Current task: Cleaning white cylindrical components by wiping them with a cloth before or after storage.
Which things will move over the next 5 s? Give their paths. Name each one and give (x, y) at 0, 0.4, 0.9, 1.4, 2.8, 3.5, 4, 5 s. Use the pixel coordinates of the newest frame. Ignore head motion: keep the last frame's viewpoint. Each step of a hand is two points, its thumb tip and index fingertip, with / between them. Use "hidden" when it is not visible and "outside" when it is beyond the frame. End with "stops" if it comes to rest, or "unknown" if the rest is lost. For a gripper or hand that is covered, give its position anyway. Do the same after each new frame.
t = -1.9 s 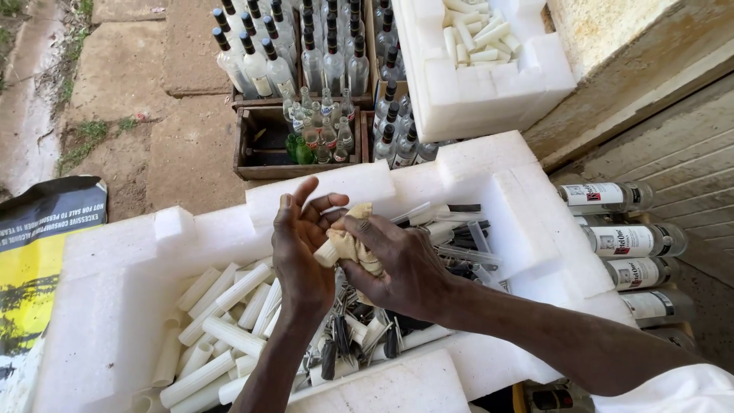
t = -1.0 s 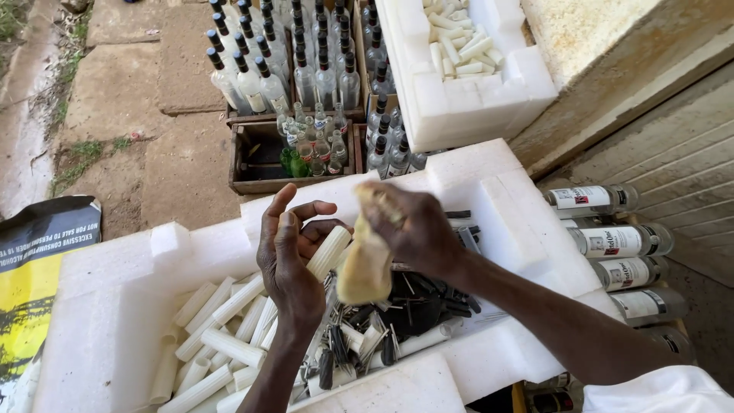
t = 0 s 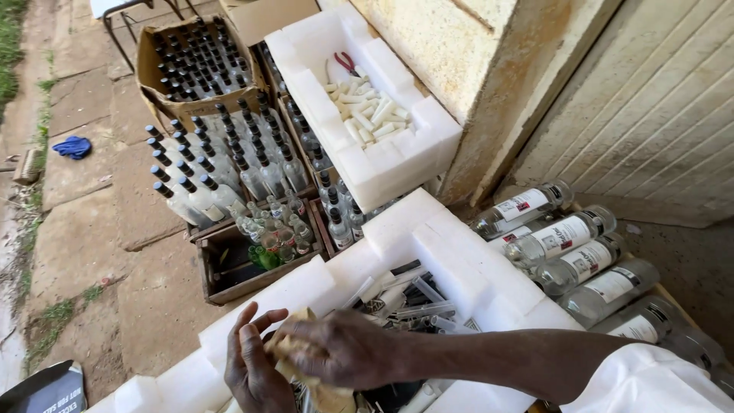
yellowish wiping cloth: (307, 358) (309, 355) (315, 348) (300, 348) (318, 344) (333, 348) (346, 343) (334, 362)
left hand: (244, 329)/(256, 305) (258, 323)/(273, 305) (289, 328)/(289, 299) (290, 349)/(274, 291) (349, 348)/(278, 308) (336, 341)/(295, 297) (350, 348)/(296, 291) (349, 348)/(293, 291)
right hand: (283, 362)/(278, 348) (310, 383)/(278, 345) (306, 337)/(291, 298) (309, 359)/(282, 323) (307, 303)/(294, 301) (310, 303)/(300, 323) (310, 293)/(309, 321) (310, 312)/(301, 314)

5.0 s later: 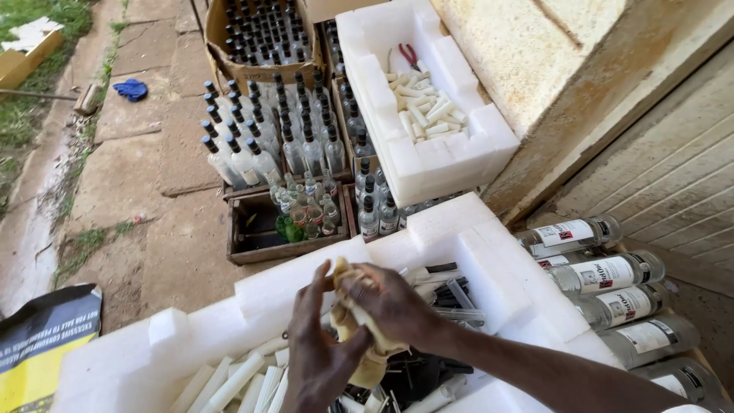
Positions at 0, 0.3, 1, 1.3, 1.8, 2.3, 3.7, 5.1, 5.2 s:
yellowish wiping cloth: (360, 335) (353, 338) (362, 335) (378, 325) (378, 364) (378, 364) (325, 382) (382, 308) (392, 289)
white ribbed plastic tube: (361, 314) (361, 313) (360, 310) (360, 309) (330, 289) (351, 287) hidden hidden hidden
white ribbed plastic tube: hidden hidden hidden hidden hidden hidden (324, 319) (302, 352) (343, 290)
left hand: (371, 328)/(327, 260) (358, 312)/(307, 257) (350, 314)/(306, 256) (365, 326)/(329, 257) (343, 304)/(296, 262) (367, 314)/(319, 256) (319, 333)/(327, 314) (314, 343)/(324, 313) (331, 306)/(345, 278)
right hand: (343, 283)/(330, 284) (340, 287)/(334, 315) (338, 292)/(326, 299) (346, 269)/(338, 286) (347, 334)/(356, 337) (345, 289)/(330, 275) (351, 395)/(337, 362) (370, 251)/(362, 260) (384, 234)/(370, 237)

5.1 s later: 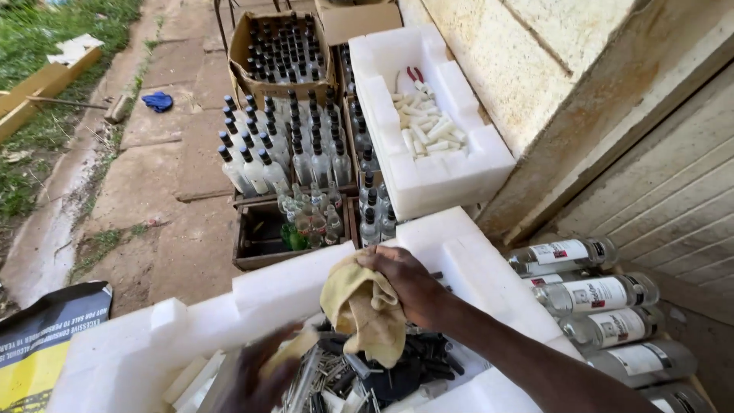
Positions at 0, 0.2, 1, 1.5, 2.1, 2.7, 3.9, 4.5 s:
yellowish wiping cloth: (365, 307) (375, 290) (276, 298) (285, 293) (269, 303) (272, 303) (274, 302) (319, 375)
white ribbed plastic tube: (292, 348) (334, 293) (313, 320) (314, 318) hidden hidden hidden (322, 324)
left hand: (304, 339)/(316, 314) (322, 306)/(338, 281) (278, 271)/(312, 257) (259, 270)/(311, 253) (263, 275)/(310, 266) (268, 271)/(304, 287) (284, 272)/(293, 266) (298, 272)/(309, 264)
right hand: (360, 257)/(354, 266) (374, 242)/(362, 245) (300, 307)/(294, 291) (307, 290)/(294, 267) (290, 302)/(286, 287) (283, 305)/(280, 291) (276, 319)/(298, 273) (298, 278)/(286, 285)

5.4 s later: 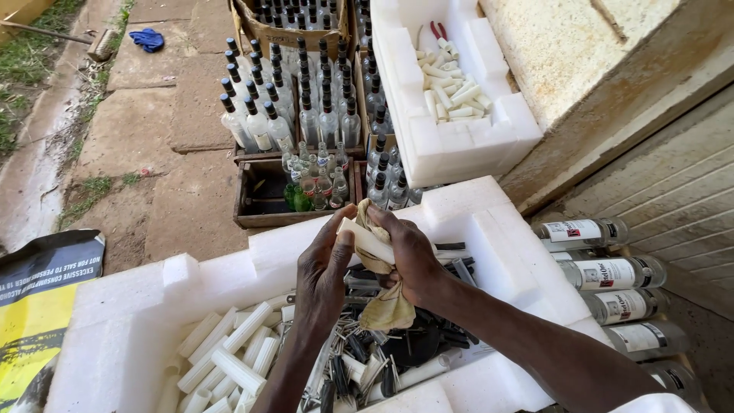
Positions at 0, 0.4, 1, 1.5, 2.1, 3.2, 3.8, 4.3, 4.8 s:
yellowish wiping cloth: (384, 287) (389, 244) (358, 237) (335, 248) (371, 255) (374, 327) (374, 327) (333, 325) (405, 272)
white ribbed plastic tube: (367, 242) (342, 232) (335, 233) (310, 235) (319, 229) (363, 241) (455, 32) hidden hidden
left hand: (342, 231)/(352, 204) (331, 222)/(331, 222) (341, 230)/(355, 235) (301, 221)/(313, 247) (317, 224)/(334, 223) (370, 250)/(360, 226) (360, 255)/(349, 232) (296, 220)/(292, 207) (253, 342)/(238, 324)
right hand: (366, 204)/(358, 240) (372, 194)/(371, 219) (353, 227)/(348, 225) (335, 262)/(329, 227) (347, 232)/(343, 231) (375, 231)/(366, 219) (483, 15)/outside (356, 378)/(314, 324) (411, 224)/(391, 221)

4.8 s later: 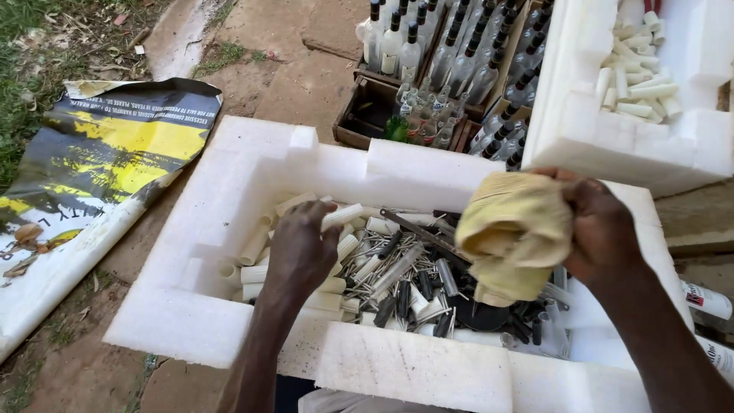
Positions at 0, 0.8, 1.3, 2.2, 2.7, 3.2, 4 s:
yellowish wiping cloth: (514, 235) (496, 222) (493, 207) (505, 189) (435, 196) (458, 169) (449, 196)
white ribbed plastic tube: (341, 216) hidden hidden (454, 196) (446, 198) (437, 200) hidden
left hand: (344, 228)/(337, 208) (448, 204)/(459, 206) (443, 183)/(460, 185) (452, 171)/(481, 171) (416, 160)/(455, 159) (422, 150)/(452, 134) (421, 145)/(456, 160)
right hand: (553, 190)/(529, 179) (527, 177)/(513, 169) (528, 168)/(514, 151) (520, 155)/(521, 130) (425, 221)/(440, 178) (466, 194)/(469, 163) (433, 226)/(450, 188)

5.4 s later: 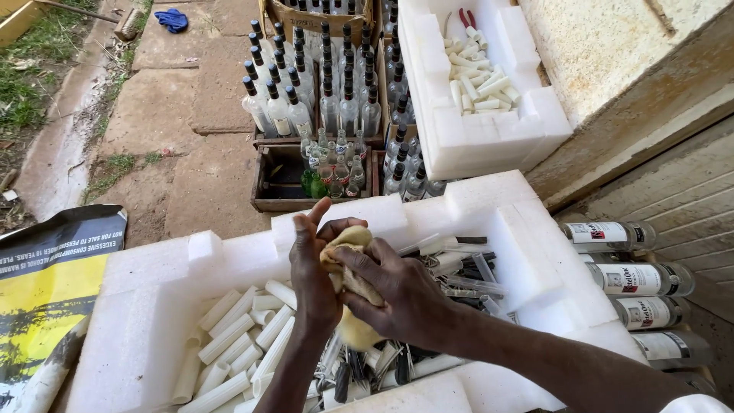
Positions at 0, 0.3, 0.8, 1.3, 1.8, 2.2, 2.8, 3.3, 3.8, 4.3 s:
yellowish wiping cloth: (351, 278) (353, 267) (346, 265) (360, 306) (363, 286) (353, 265) (364, 281) (365, 266) (374, 300) (358, 277)
white ribbed plastic tube: hidden hidden hidden (335, 280) hidden hidden hidden hidden (371, 237) (362, 247)
left hand: (294, 220)/(333, 198) (289, 215)/(340, 210) (282, 220)/(333, 206) (279, 221)/(328, 205) (312, 218)/(348, 210) (307, 217)/(343, 208) (328, 224)/(338, 203) (323, 222)/(331, 196) (324, 216)/(349, 201) (318, 223)/(339, 198)
right hand: (343, 291)/(333, 245) (340, 301)/(330, 266) (335, 291)/(327, 270) (346, 270)/(340, 252) (365, 293)/(340, 256) (346, 286)/(331, 246) (355, 254)/(340, 241) (353, 267)/(334, 257) (359, 284)/(345, 248) (351, 273)/(344, 249)

